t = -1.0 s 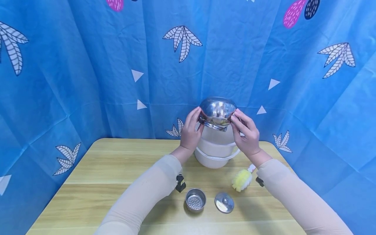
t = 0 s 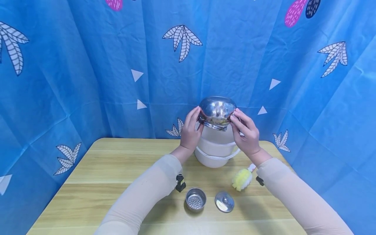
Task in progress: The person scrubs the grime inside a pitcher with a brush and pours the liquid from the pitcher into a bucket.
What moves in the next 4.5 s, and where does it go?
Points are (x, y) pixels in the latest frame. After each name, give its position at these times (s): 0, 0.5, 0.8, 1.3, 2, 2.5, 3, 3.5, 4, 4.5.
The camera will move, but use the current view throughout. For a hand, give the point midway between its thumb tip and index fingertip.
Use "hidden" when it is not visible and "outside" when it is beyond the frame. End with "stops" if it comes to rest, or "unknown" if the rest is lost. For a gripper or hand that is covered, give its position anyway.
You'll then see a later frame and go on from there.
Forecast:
stainless steel teapot pitcher: (217, 112) (216, 115) (216, 116) (215, 117) (215, 117) (214, 117) (213, 116) (210, 117) (205, 118) (198, 122)
left hand: (200, 115) (199, 116) (199, 117) (199, 119) (200, 119) (200, 118) (200, 117) (197, 117) (192, 118) (186, 121)
right hand: (230, 120) (229, 120) (228, 122) (228, 122) (227, 121) (228, 120) (227, 120) (224, 121) (219, 121) (212, 125)

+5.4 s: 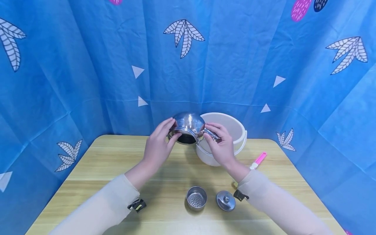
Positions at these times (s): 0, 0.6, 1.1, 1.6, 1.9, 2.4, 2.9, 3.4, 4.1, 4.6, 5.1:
stainless steel teapot pitcher: (189, 128) (179, 135) (172, 141) (168, 145) (166, 148) (162, 153) (160, 158) (158, 162) (156, 167) (155, 170) (154, 171)
left hand: (175, 127) (167, 134) (160, 140) (157, 143) (154, 146) (151, 149) (148, 153) (147, 156) (147, 158) stops
right hand: (202, 131) (193, 136) (186, 141) (182, 145) (180, 147) (176, 151) (173, 153) (172, 158) (169, 162) (168, 163) (167, 165)

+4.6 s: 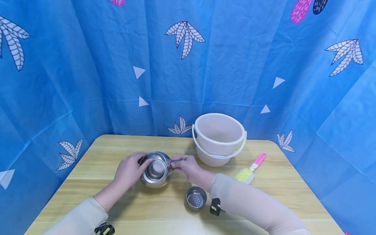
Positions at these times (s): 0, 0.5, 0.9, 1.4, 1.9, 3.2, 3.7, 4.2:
stainless steel teapot pitcher: (156, 169) (155, 170) (154, 171) (154, 172) (153, 173) (151, 177) stops
left hand: (147, 157) (145, 158) (145, 158) (144, 160) (144, 161) (142, 163) stops

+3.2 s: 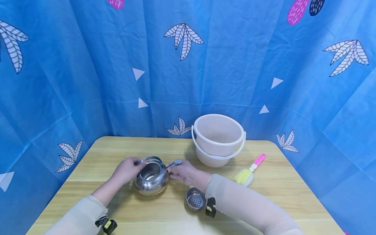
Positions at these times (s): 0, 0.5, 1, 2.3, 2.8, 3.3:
left hand: (142, 164) (141, 164) (141, 165) (137, 155) (145, 155) unknown
right hand: (166, 169) (166, 170) (166, 170) (177, 168) (186, 166) unknown

